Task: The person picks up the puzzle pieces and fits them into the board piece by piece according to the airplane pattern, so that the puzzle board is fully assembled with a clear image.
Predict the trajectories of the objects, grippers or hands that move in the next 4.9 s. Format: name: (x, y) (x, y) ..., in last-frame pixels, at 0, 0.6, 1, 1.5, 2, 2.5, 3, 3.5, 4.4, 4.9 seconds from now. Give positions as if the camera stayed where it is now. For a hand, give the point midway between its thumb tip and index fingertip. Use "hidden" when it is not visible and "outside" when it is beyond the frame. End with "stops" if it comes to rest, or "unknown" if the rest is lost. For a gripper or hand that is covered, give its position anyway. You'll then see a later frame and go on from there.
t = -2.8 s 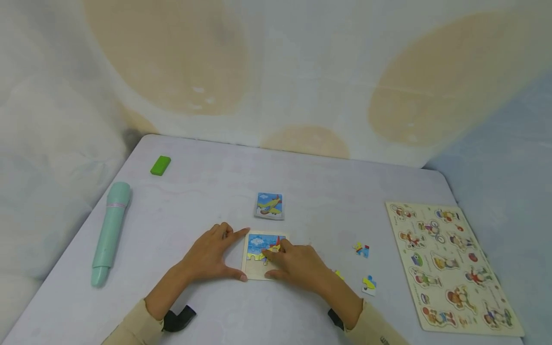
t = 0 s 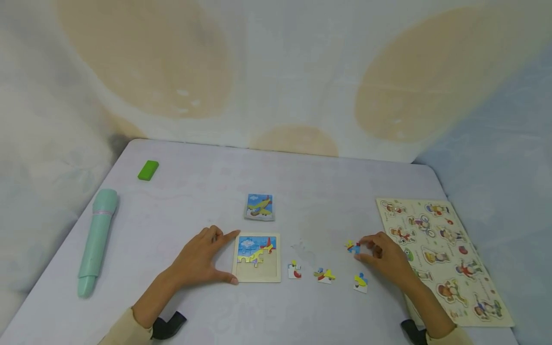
blue puzzle piece with yellow and red tip: (353, 247) (352, 249) (341, 248) (303, 250) (278, 256) (273, 256) stops
right hand: (358, 250) (358, 251) (346, 251) (310, 254) (284, 258) (276, 259) (271, 257) (269, 269) (295, 271) (295, 272)

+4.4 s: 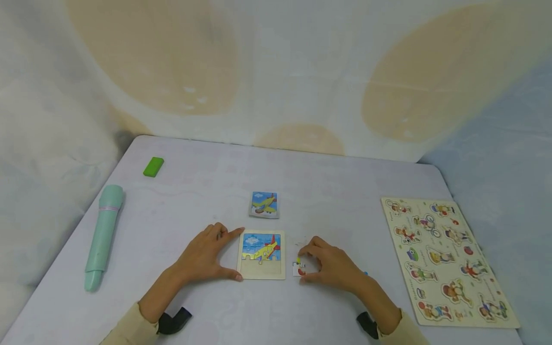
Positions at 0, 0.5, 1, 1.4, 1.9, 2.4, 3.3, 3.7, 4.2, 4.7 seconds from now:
white and red corner puzzle piece: (299, 268) (299, 268) (299, 268) (297, 269) (281, 267) (256, 267) (248, 267) stops
right hand: (300, 269) (299, 270) (299, 270) (297, 270) (280, 266) (257, 266) (248, 268) (248, 278) (255, 276) (283, 269)

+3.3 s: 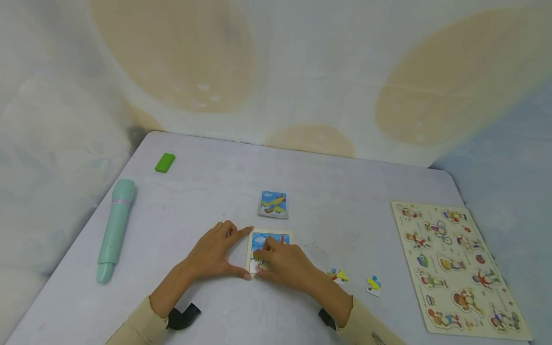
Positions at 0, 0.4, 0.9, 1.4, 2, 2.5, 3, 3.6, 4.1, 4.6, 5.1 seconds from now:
yellow, red and white puzzle piece: (339, 276) (339, 276) (339, 276) (339, 276) (339, 276) (339, 276) (340, 277) (337, 278) (308, 269) (275, 269) (271, 268)
right hand: (256, 267) (257, 277) (263, 275) (292, 270) (316, 274) (331, 277) (340, 280) (338, 280) (311, 270) (277, 269) (273, 267)

